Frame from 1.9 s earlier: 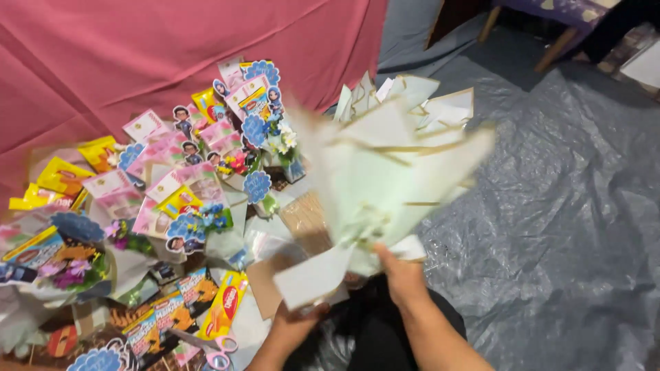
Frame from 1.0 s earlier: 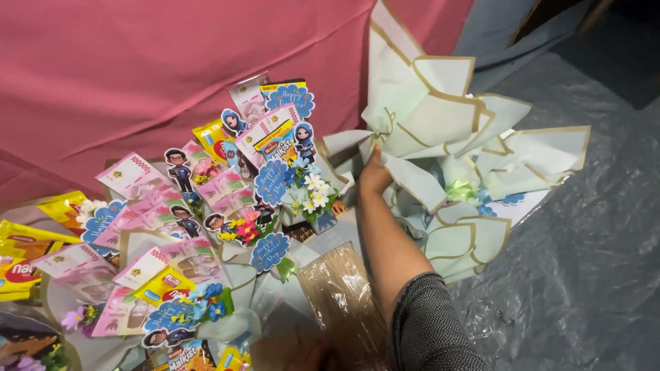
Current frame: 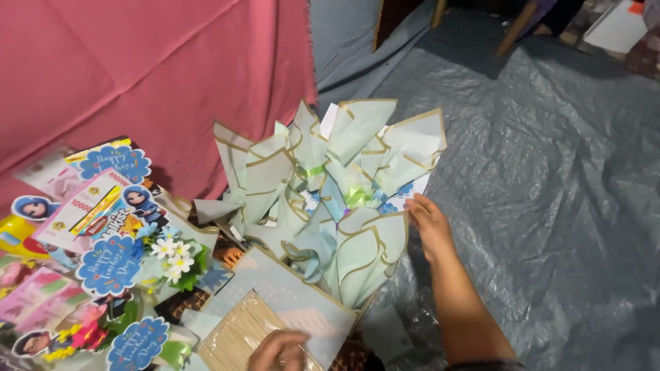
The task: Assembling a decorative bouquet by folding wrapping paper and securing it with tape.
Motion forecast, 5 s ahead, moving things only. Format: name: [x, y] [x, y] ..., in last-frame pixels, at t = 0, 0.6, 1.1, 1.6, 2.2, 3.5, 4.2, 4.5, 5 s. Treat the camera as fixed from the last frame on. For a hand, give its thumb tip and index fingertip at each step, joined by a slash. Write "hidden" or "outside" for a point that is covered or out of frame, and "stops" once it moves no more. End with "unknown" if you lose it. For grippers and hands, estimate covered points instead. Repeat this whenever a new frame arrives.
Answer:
pale green gold-edged bouquet wrapper with blue bow: [410, 151] [381, 137] [378, 153] [350, 172] outside outside outside outside outside
left hand: [297, 352]/[306, 343] [356, 233]/[353, 220] [362, 226]/[346, 208] [370, 231]/[354, 222] outside outside outside outside outside
right hand: [414, 209]/[414, 197] [357, 178]/[373, 171] [389, 208]/[384, 198] [420, 237]/[423, 227] outside outside outside outside outside

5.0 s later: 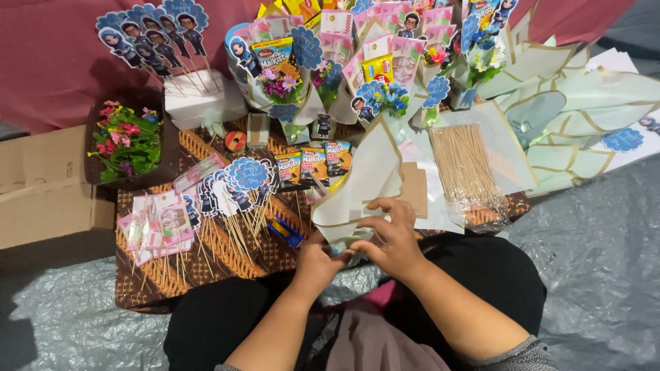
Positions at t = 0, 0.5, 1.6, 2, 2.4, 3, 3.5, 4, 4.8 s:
pale green gold-edged bouquet wrapper with blue bow: [359, 192] [362, 185] [352, 187] [341, 181] [324, 220] [340, 184] [370, 212] [321, 180] [325, 244]
left hand: [354, 258]/[342, 237] [355, 255]/[341, 232] [351, 254]/[336, 225] [352, 248]/[327, 221] [290, 227]/[290, 237] [249, 215]/[251, 202] [344, 262]/[334, 236] [341, 241]/[330, 224] [306, 241]/[324, 221]
right hand: [346, 246]/[355, 224] [355, 229]/[372, 231] [395, 206]/[404, 179] [352, 235]/[360, 209] [352, 259]/[355, 231] [358, 239]/[358, 205] [395, 204]/[405, 199] [354, 243]/[359, 214] [337, 250]/[333, 212]

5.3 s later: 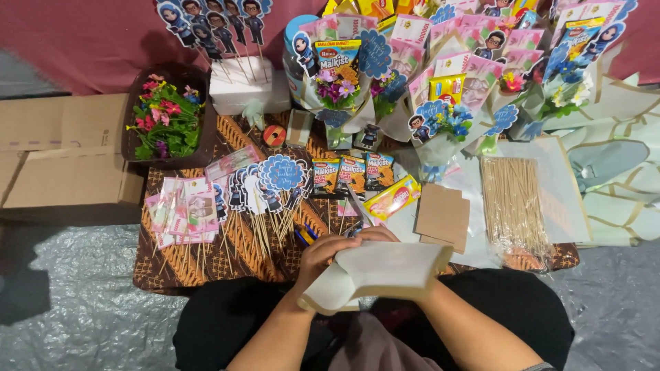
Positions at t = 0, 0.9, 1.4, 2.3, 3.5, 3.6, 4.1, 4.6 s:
pale green gold-edged bouquet wrapper with blue bow: [373, 272] [69, 188] [1, 200] [171, 219] [116, 133] [174, 139] [352, 179] [388, 266]
pink banknote on a skewer: hidden hidden hidden hidden [294, 176] [326, 190] [469, 231] [485, 321]
left hand: [365, 286]/[360, 244] [164, 189]/[159, 184] [143, 174]/[137, 178] [146, 181]/[136, 168] [199, 182]/[172, 167] [227, 190]/[202, 170] [329, 240]/[316, 214] [379, 278]/[392, 251]
right hand: [360, 275]/[355, 242] [410, 208]/[401, 205] [312, 216]/[308, 211] [235, 183]/[223, 181] [295, 165]/[301, 161] [331, 175]/[336, 181] [498, 229]/[502, 211] [540, 352]/[557, 349]

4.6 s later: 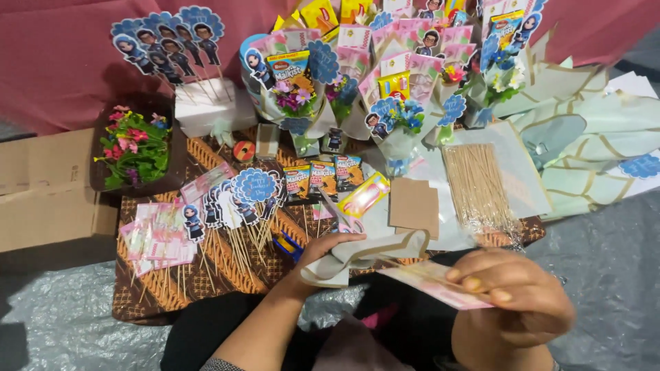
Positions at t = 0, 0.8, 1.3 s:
pink banknote on a skewer: [438, 285] [384, 267] [394, 264]
right hand: [486, 305]/[497, 298] [408, 273]/[419, 273] [416, 267]/[427, 267]

